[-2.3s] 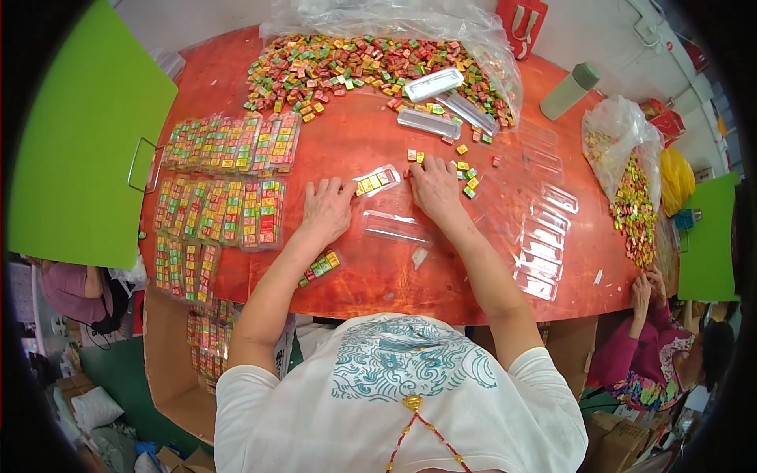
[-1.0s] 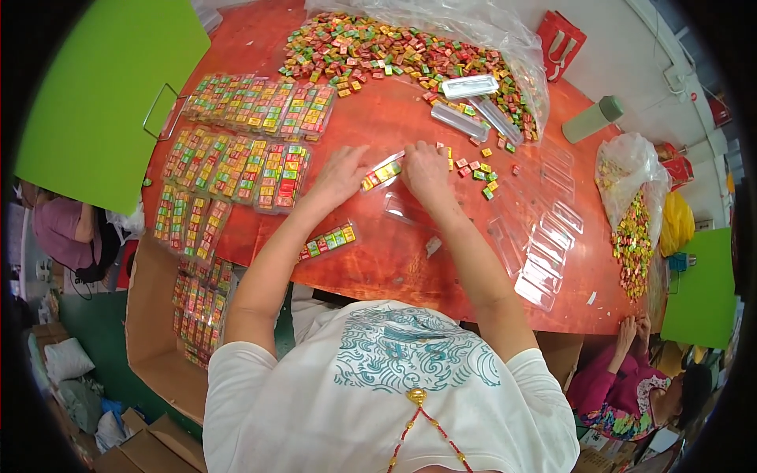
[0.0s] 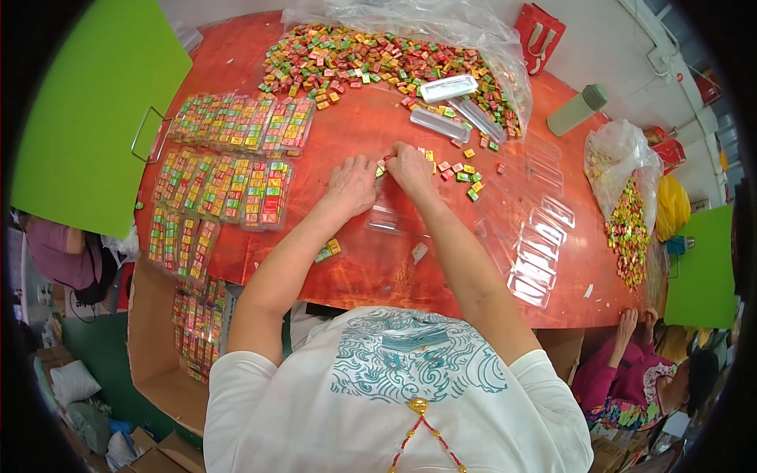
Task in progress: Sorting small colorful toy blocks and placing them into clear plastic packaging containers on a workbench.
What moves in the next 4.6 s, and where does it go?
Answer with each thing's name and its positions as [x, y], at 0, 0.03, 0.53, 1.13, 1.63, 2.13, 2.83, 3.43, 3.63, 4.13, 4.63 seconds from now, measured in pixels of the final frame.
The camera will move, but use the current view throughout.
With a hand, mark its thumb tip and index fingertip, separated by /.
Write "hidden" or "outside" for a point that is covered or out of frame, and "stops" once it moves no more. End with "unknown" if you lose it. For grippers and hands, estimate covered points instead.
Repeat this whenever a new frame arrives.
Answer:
clear tray of colorful blocks: [378, 169] [379, 168] [384, 167] [364, 171] [314, 244] [316, 248] [225, 246] [225, 257] stops
clear tray of colorful blocks: [325, 251] [325, 251] [325, 251] [325, 251] [325, 251] [322, 257] [224, 251] hidden hidden hidden hidden
clear plastic tray: [394, 220] [394, 220] [394, 220] [394, 220] [394, 220] [394, 220] [392, 218] [379, 223] stops
left hand: [370, 185]/[369, 167] [370, 185]/[370, 166] [373, 186]/[371, 166] [353, 187]/[359, 166] [304, 262]/[310, 231] [313, 271]/[316, 242] [234, 263]/[221, 239] [273, 270]/[259, 244] [344, 253]/[347, 221] [374, 164]/[378, 143] [403, 163]/[414, 149]
right hand: [392, 159]/[395, 158] [392, 158]/[396, 156] [398, 152]/[404, 152] [419, 155]/[419, 148] [411, 193]/[412, 184] [409, 207]/[406, 198] [421, 223]/[419, 212] [418, 206]/[426, 187] [460, 171]/[478, 159] [415, 165]/[419, 151] [417, 168]/[425, 162]

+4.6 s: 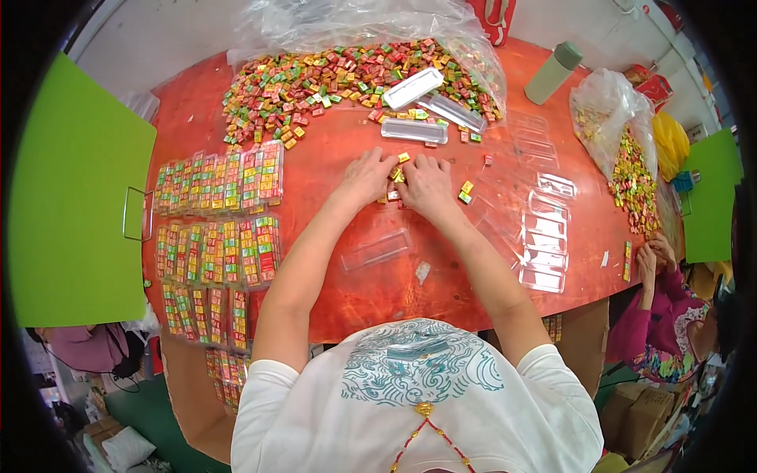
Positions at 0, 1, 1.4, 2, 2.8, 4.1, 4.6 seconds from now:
left hand: [386, 179]/[394, 161] [366, 190]/[372, 163] [374, 184]/[377, 169] [373, 185]/[374, 172] [373, 189]/[373, 168] [361, 192]/[358, 167] [374, 189]/[374, 173]
right hand: [402, 180]/[409, 171] [403, 154]/[406, 146] [403, 165]/[399, 159] [393, 179]/[393, 170] [401, 178]/[406, 171] [414, 169]/[410, 161] [398, 181]/[392, 167]

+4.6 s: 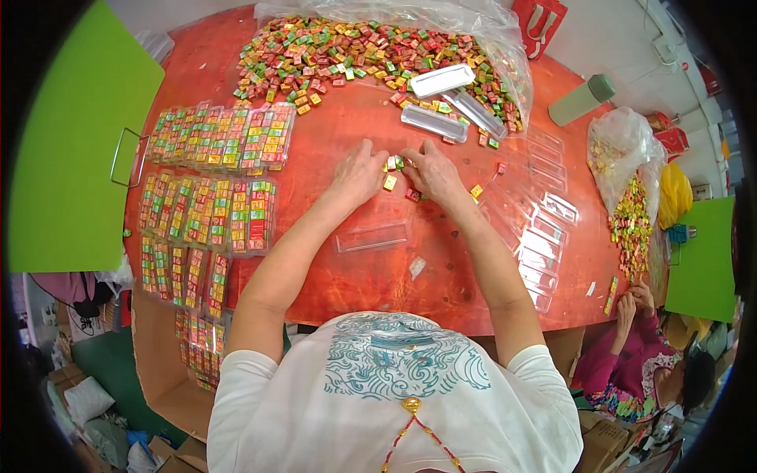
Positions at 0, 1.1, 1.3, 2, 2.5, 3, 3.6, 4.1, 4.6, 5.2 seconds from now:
clear plastic tray: [371, 238] [378, 231] [377, 226] [375, 226] [374, 226] [375, 216] [362, 217] [354, 254] stops
clear plastic tray: hidden [495, 256] [495, 256] [495, 256] [495, 256] [495, 256] [495, 256] [465, 233] [440, 233] [440, 233]
clear plastic tray: hidden hidden hidden hidden hidden hidden hidden [471, 250] [433, 254] [433, 254]
yellow toy block: [389, 182] [389, 182] [389, 182] [389, 182] [389, 182] [389, 182] [389, 182] [389, 182] [388, 188] [403, 194]
left hand: [380, 173]/[383, 156] [367, 245]/[360, 209] [377, 233]/[375, 200] [355, 242]/[341, 206] [353, 249]/[337, 214] [352, 248]/[337, 217] [375, 252]/[372, 212] [364, 256]/[367, 229] [383, 197]/[386, 179] [405, 199]/[398, 186]
right hand: [406, 169]/[404, 154] [399, 238]/[400, 224] [392, 233]/[395, 228] [409, 234]/[406, 223] [403, 238]/[400, 228] [393, 237]/[389, 228] [436, 233]/[442, 213] [453, 249]/[459, 231] [421, 207]/[421, 191] [461, 206]/[467, 193]

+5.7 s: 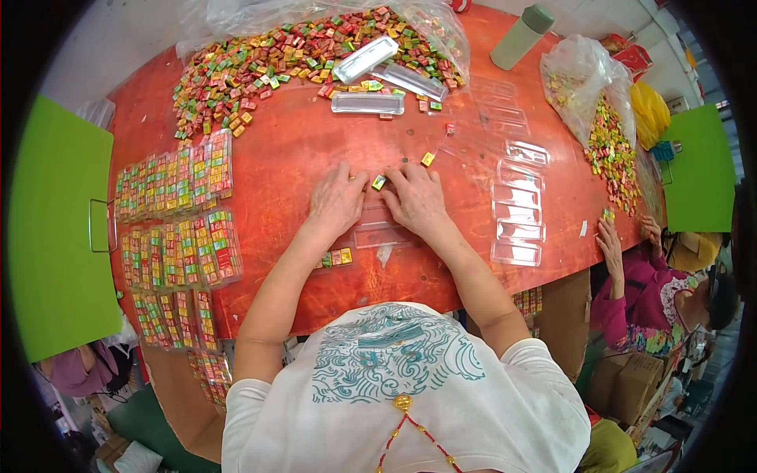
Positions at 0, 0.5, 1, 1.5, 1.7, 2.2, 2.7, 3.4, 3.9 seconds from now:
green toy block: [407, 173] [394, 177] stops
yellow toy block: [428, 158] [427, 162] [417, 168] [407, 175] [399, 176] stops
red toy block: [450, 129] [450, 129] [450, 129] [450, 129] [450, 129] [447, 123] [445, 118] [436, 136] [436, 136]
red toy block: [386, 117] [386, 117] [386, 117] [386, 117] [386, 117] [386, 117] [386, 117] [386, 114] [404, 159]
left hand: [360, 192]/[361, 179] [354, 202]/[351, 177] [380, 196]/[384, 171] [382, 189]/[383, 174] stops
right hand: [390, 189]/[389, 174] [427, 169]/[430, 161] [412, 176]/[414, 169] [414, 182]/[411, 167] [408, 182]/[404, 167] [439, 144]/[446, 136] [443, 129]/[446, 124] [385, 127]/[390, 120] [422, 161]/[428, 155]

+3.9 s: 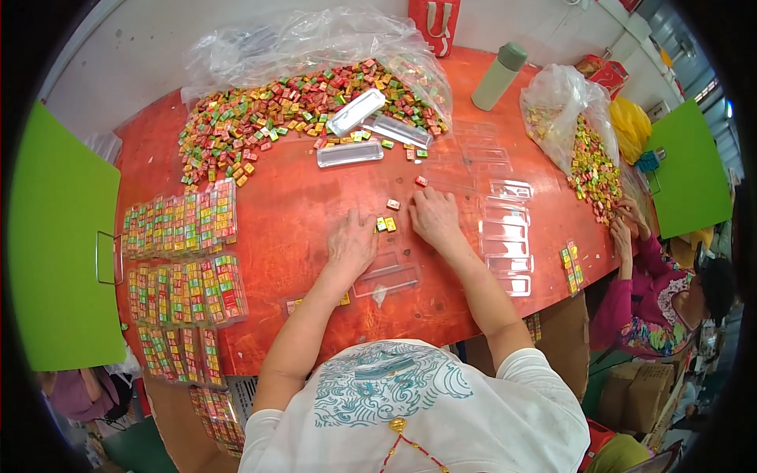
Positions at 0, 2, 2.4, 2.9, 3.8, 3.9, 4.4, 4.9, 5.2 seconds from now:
clear plastic tray: [378, 265] [378, 265] [378, 265] [378, 265] [369, 268] [367, 266] [361, 262] stops
red toy block: hidden [363, 229] [361, 229] hidden hidden hidden hidden hidden [343, 266]
green toy block: [381, 223] [381, 223] [381, 223] [376, 225] [368, 262] [365, 262] stops
yellow toy block: [390, 223] [390, 223] [390, 223] [385, 227] [376, 262] [373, 261] stops
red toy block: [421, 181] [406, 210] [405, 211] [393, 224] hidden hidden hidden hidden hidden
left hand: [375, 235]/[371, 222] [366, 238]/[358, 212] [360, 238]/[356, 216] [372, 237]/[367, 219] [357, 268]/[359, 252] [354, 270]/[357, 251] [353, 283]/[344, 245] [360, 289]/[350, 248] [329, 267]/[319, 233]
right hand: [410, 206]/[415, 200] [418, 209]/[414, 200] [420, 216]/[415, 200] [397, 229]/[395, 213] [384, 263]/[378, 250] [382, 266]/[375, 252] [388, 256]/[388, 249] [376, 268]/[368, 260] [389, 251]/[383, 241]

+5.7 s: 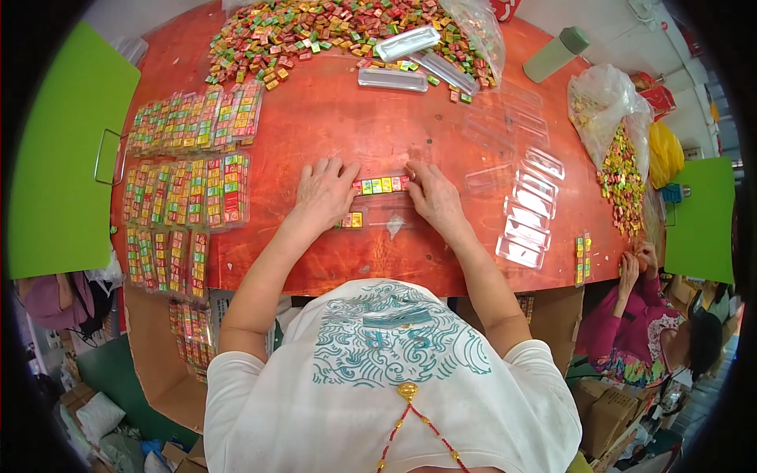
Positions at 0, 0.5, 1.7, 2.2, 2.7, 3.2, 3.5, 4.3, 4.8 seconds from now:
clear plastic tray: [338, 220] [338, 220] [324, 244] [242, 257] [245, 252] [224, 258] [224, 269] stops
clear plastic tray: [381, 186] [375, 188] [326, 235] [245, 251] [246, 248] [224, 255] [223, 267] stops
clear plastic tray: [396, 215] [396, 215] [396, 215] [396, 215] [398, 208] [399, 201] [366, 172] [378, 175] [378, 175]
left hand: [352, 192]/[355, 165] [376, 189]/[380, 164] [318, 255]/[310, 225] [254, 271]/[227, 248] [250, 268]/[234, 245] [261, 258]/[244, 234] [345, 186]/[334, 149] [320, 51]/[311, 48] [248, 52]/[230, 62]
right hand: [410, 181]/[411, 169] [398, 177]/[402, 174] [403, 199]/[400, 186] [396, 199]/[392, 187] [402, 202]/[399, 191] [401, 211]/[401, 191] [378, 181]/[378, 163] [410, 142]/[408, 137] [411, 146]/[409, 141]

